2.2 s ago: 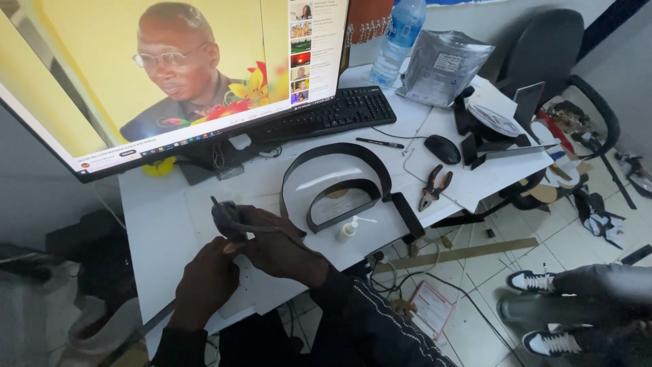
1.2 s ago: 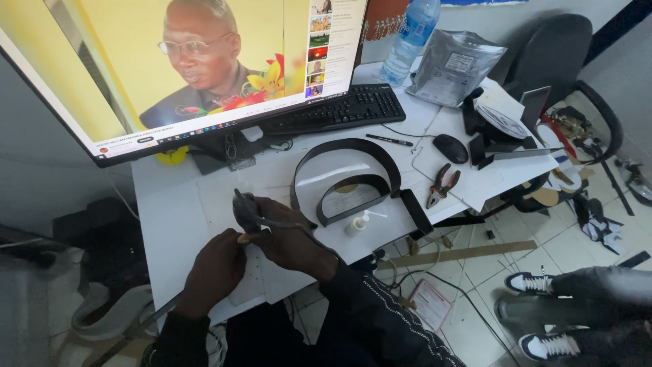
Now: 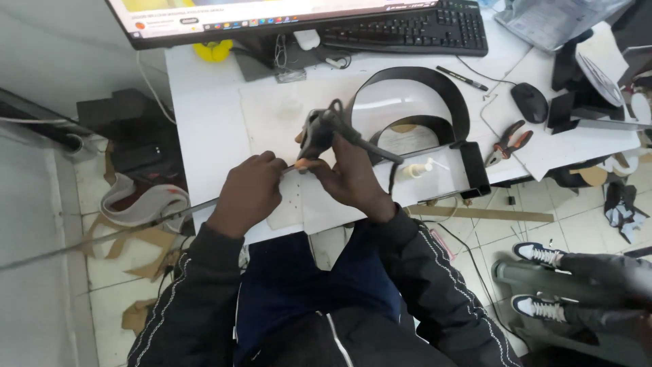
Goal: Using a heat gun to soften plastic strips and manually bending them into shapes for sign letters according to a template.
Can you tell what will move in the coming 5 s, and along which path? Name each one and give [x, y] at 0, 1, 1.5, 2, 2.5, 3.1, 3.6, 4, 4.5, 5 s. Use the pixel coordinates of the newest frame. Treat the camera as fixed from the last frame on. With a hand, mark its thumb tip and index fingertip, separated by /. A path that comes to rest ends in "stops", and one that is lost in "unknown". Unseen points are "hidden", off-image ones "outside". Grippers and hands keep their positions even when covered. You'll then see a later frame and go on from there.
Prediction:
black corded flat iron: [319, 133] [351, 159] [333, 146] [337, 142] [323, 133] [317, 134] [318, 132] stops
long black plastic strip: [173, 216] [167, 215] [168, 205] [170, 200] [159, 209] [147, 221] [155, 230] stops
left hand: [276, 179]/[283, 173] [273, 179]/[283, 170] [271, 166]/[284, 132] [304, 156]/[301, 142] [304, 164]/[298, 151] [293, 170]/[283, 120] [319, 160]/[327, 97] [328, 159]/[322, 101] stops
right hand: [291, 161]/[299, 144] [301, 176]/[322, 148] [299, 168]/[314, 129] [296, 167]/[310, 128] [293, 159]/[307, 111] [286, 163]/[290, 154] [307, 157]/[309, 142] [309, 168]/[306, 147] [312, 167]/[306, 145] [314, 164]/[310, 144]

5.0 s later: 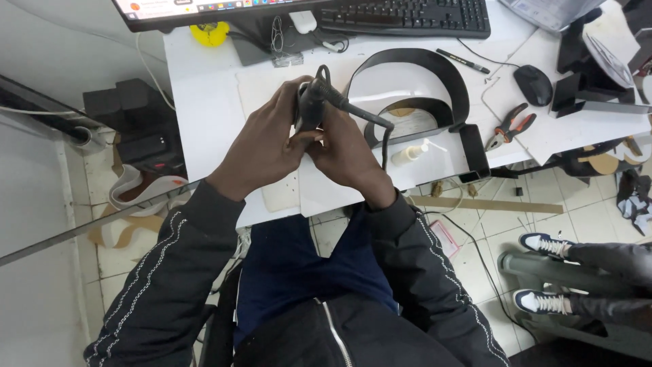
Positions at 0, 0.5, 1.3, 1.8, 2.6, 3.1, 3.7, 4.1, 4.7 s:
long black plastic strip: [158, 199] [161, 199] [161, 197] [164, 195] [163, 194] [164, 196] [169, 193] [166, 190] [174, 188]
left hand: [326, 131]/[316, 76] [327, 136]/[321, 79] [329, 142]/[317, 81] [327, 135]/[320, 81] [328, 142]/[320, 82] [320, 124]/[319, 77] [312, 135]/[319, 72] [322, 159]/[323, 72] [325, 136]/[318, 75]
right hand: [310, 141]/[305, 121] [306, 151]/[303, 126] [314, 144]/[306, 118] [309, 142]/[304, 119] [308, 142]/[303, 122] [306, 137]/[298, 123] [301, 134]/[298, 93] [310, 137]/[304, 121] [302, 134]/[307, 120]

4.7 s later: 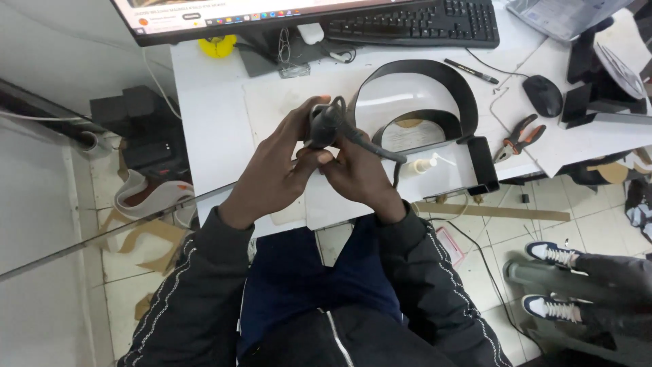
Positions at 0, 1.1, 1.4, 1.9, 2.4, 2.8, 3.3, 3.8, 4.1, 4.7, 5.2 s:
long black plastic strip: [178, 206] [184, 248] [170, 210] [186, 256] [190, 224] [184, 233] [294, 167] [194, 232] [2, 109] outside outside
left hand: [333, 155]/[326, 94] [267, 188]/[284, 172] [264, 184]/[280, 169] [267, 193]/[284, 173] [268, 190]/[282, 173] [269, 186]/[286, 171] [275, 191]/[290, 174] [277, 187]/[291, 171] [284, 185]/[302, 166] stops
right hand: [308, 150]/[314, 135] [301, 152]/[303, 122] [301, 152]/[301, 130] [302, 153]/[300, 119] [302, 153]/[300, 126] [302, 155]/[302, 131] [303, 153]/[300, 124] [302, 155]/[304, 143] [305, 157]/[306, 148] [304, 155]/[303, 142] [304, 155]/[302, 127]

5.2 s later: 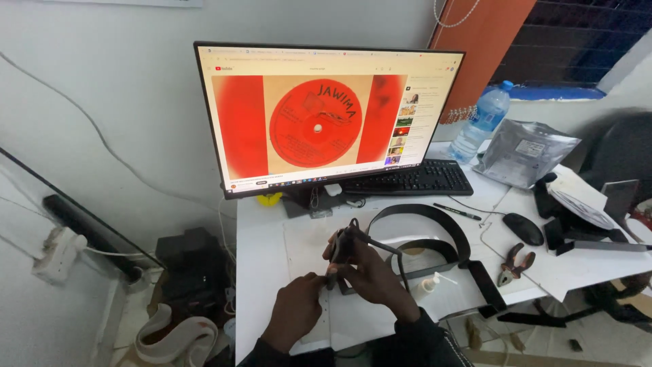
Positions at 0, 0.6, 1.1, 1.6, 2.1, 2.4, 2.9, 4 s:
long black plastic strip: [112, 229] [115, 227] [136, 241] outside outside outside outside outside
left hand: [310, 301]/[325, 291] [312, 299]/[327, 288] [320, 296]/[327, 290] [318, 297]/[329, 286] [315, 301]/[327, 285] [314, 302]/[326, 285] [315, 302]/[325, 286] [329, 301]/[320, 289]

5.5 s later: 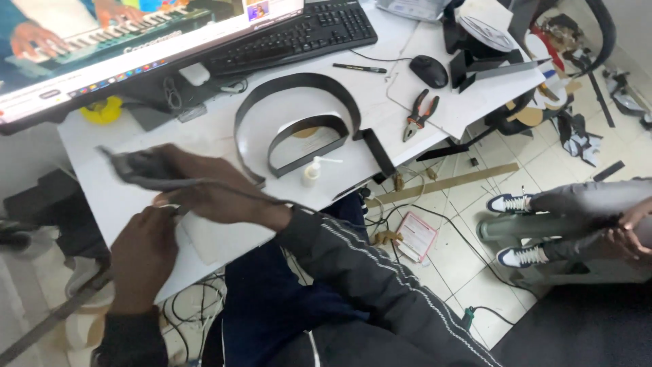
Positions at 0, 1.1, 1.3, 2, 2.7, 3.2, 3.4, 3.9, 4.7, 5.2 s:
black corded flat iron: [148, 168] [138, 163] [136, 162] [144, 170] [147, 173] [175, 182] [249, 164] [400, 43] [348, 82] [195, 172]
long black plastic strip: [76, 299] outside outside [80, 361] [85, 353] [85, 345] [190, 199] [238, 185] [72, 306] [81, 313]
left hand: [174, 221]/[175, 214] [176, 224]/[183, 215] [176, 221]/[181, 216] [183, 220]/[182, 211] [178, 216]/[183, 211] [180, 216]/[183, 213] [182, 210]/[180, 202] [235, 138]/[227, 126] [166, 186]/[159, 177] [166, 221]/[178, 211]
right hand: [156, 200]/[146, 157] [124, 199]/[126, 188] [126, 199]/[127, 186] [132, 200]/[117, 170] [141, 203]/[123, 167] [164, 208]/[153, 169] [216, 197]/[216, 170] [373, 45]/[401, 21] [327, 110]/[353, 57] [178, 204]/[167, 154]

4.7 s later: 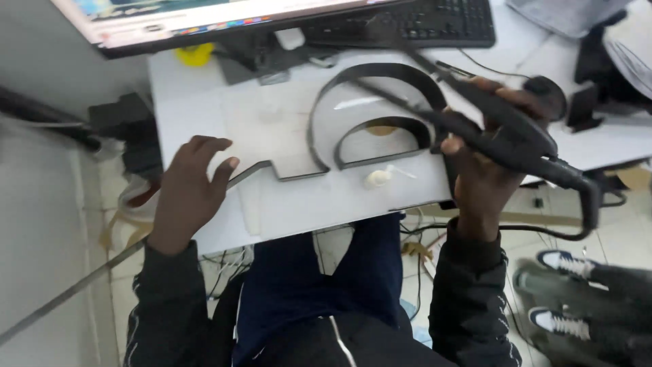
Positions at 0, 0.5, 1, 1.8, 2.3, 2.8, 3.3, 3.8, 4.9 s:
black corded flat iron: [489, 124] [277, 169] [251, 157] [245, 143] [244, 139] [236, 134] [233, 139] [235, 136] [241, 136]
long black plastic strip: [127, 254] [131, 252] [133, 293] [148, 274] [136, 282] [152, 265] [159, 303] [141, 341] [255, 186]
left hand: [236, 159]/[232, 146] [225, 189]/[238, 181] [236, 188]/[240, 190] [259, 175]/[248, 165] [258, 180]/[250, 165] [272, 205]/[247, 179] [270, 204]/[252, 180] [268, 204]/[252, 182] [262, 201]/[251, 174]
right hand: [447, 148]/[508, 95] [250, 195]/[254, 141] [239, 187]/[229, 139] [222, 177]/[227, 131] [218, 167]/[222, 137] [214, 170]/[220, 145] [213, 173]/[218, 142] [219, 172]/[220, 140] [235, 169]/[224, 119]

